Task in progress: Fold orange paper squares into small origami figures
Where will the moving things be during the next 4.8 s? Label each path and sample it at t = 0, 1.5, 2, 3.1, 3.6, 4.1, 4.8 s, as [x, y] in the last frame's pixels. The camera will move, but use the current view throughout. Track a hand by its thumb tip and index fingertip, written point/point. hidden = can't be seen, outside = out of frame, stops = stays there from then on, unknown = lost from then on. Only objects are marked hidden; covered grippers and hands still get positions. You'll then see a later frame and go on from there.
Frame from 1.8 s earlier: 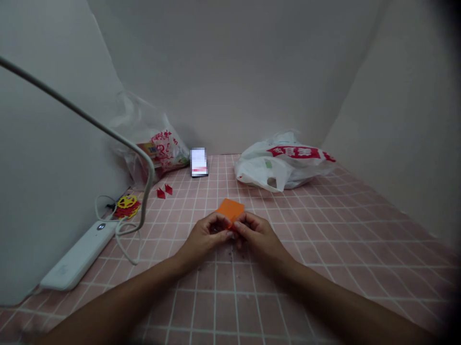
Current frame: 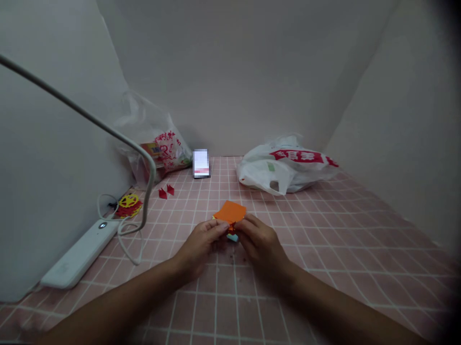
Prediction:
small orange origami figure: [231, 228] [233, 228] [230, 227] [175, 201] stops
left hand: [231, 224]/[230, 232] [232, 226]/[228, 222] [234, 233]/[233, 231] [174, 199]/[175, 200] stops
right hand: [239, 230]/[230, 234] [239, 229]/[235, 234] [237, 231]/[233, 234] [237, 228]/[235, 232] [236, 228]/[236, 232] [206, 205]/[204, 209] [180, 199]/[180, 198]

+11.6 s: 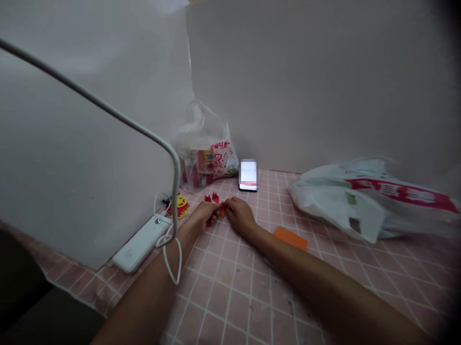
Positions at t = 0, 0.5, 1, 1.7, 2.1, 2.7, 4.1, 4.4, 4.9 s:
stack of colored paper squares: [290, 242] [290, 242] [290, 242] [290, 242] [290, 242] [290, 242] [283, 250] [285, 255] [296, 263]
right hand: [228, 208]/[224, 209] [227, 208]/[224, 210] [227, 207]/[224, 210] [225, 208]/[223, 211] [225, 209]/[223, 212] [226, 208]/[224, 210] [301, 260]/[296, 242] [308, 257]/[300, 235] [331, 247]/[306, 230]

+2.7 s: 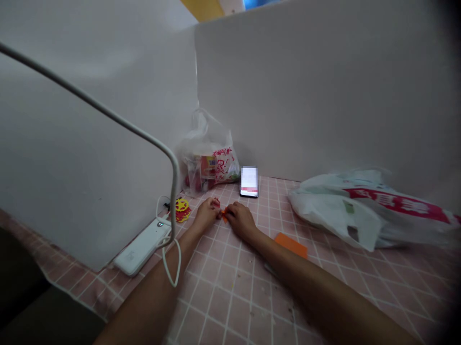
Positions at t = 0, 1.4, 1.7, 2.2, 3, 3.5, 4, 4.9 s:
stack of colored paper squares: [290, 248] [285, 258] [288, 263] [300, 272] [298, 283] [301, 276] [298, 272] [302, 276]
left hand: [222, 206]/[221, 205] [270, 244]/[275, 234] [274, 245]/[277, 235] [285, 248]/[277, 230] [290, 308]/[303, 253] [298, 297]/[300, 246] [282, 281]/[288, 249] [285, 290]/[289, 264]
right hand: [227, 213]/[225, 215] [301, 267]/[296, 248] [307, 264]/[299, 242] [330, 254]/[306, 237] [311, 272]/[305, 238] [325, 252]/[304, 233] [299, 288]/[294, 249] [308, 283]/[292, 269]

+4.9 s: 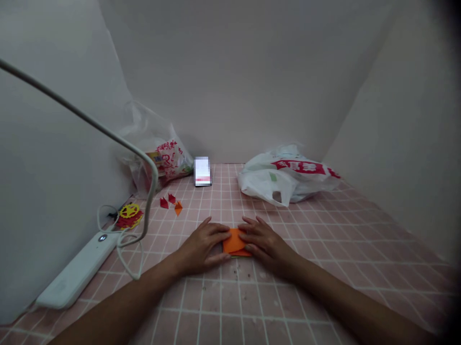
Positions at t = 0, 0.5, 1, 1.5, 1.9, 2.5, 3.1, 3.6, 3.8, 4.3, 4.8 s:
stack of colored paper squares: [236, 242] [237, 233] stops
orange paper square: [236, 241] [243, 249] [237, 248] [241, 257] [239, 251] [236, 251] [238, 257] [240, 249] [240, 250] [238, 246] [239, 250]
left hand: [229, 259]/[233, 236] [228, 247]/[232, 244] [228, 244]/[223, 250] [236, 252]/[233, 251] [231, 248]/[230, 245] [226, 247]/[227, 251] [233, 254]/[234, 257] [226, 251]/[236, 246] [223, 250]/[236, 243] [228, 252]/[229, 259] [229, 251]/[222, 259]
right hand: [247, 246]/[236, 239] [249, 242]/[251, 253] [248, 244]/[255, 252] [244, 257]/[243, 251] [247, 252]/[243, 247] [255, 237]/[240, 241] [244, 254]/[240, 259] [253, 255]/[240, 251] [260, 255]/[244, 245] [251, 254]/[250, 259] [250, 253]/[263, 263]

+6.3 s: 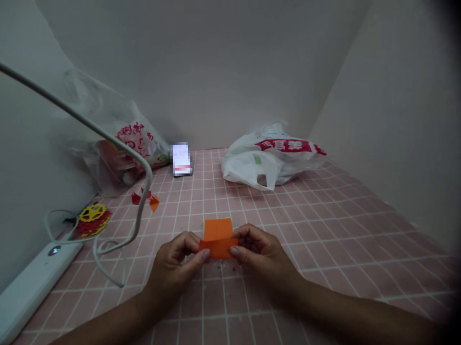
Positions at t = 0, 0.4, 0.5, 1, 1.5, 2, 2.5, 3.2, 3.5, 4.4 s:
orange paper square: [219, 248] [219, 249] [219, 248] [219, 249] [218, 249] [218, 250] [220, 251] [218, 267] [217, 271] [217, 272]
left hand: [206, 249]/[198, 260] [206, 250]/[198, 260] [206, 250]/[198, 260] [206, 250]/[197, 258] [207, 249]/[198, 251] [207, 249]/[204, 234] [207, 252]/[214, 243] [217, 261]/[216, 263] [218, 262]/[215, 268] [218, 262]/[211, 271]
right hand: [229, 249]/[233, 243] [229, 248]/[236, 249] [230, 247]/[237, 249] [228, 247]/[234, 250] [229, 247]/[236, 252] [228, 247]/[235, 253] [228, 246]/[235, 252] [224, 259]/[233, 264] [223, 258]/[232, 264] [220, 262]/[230, 272]

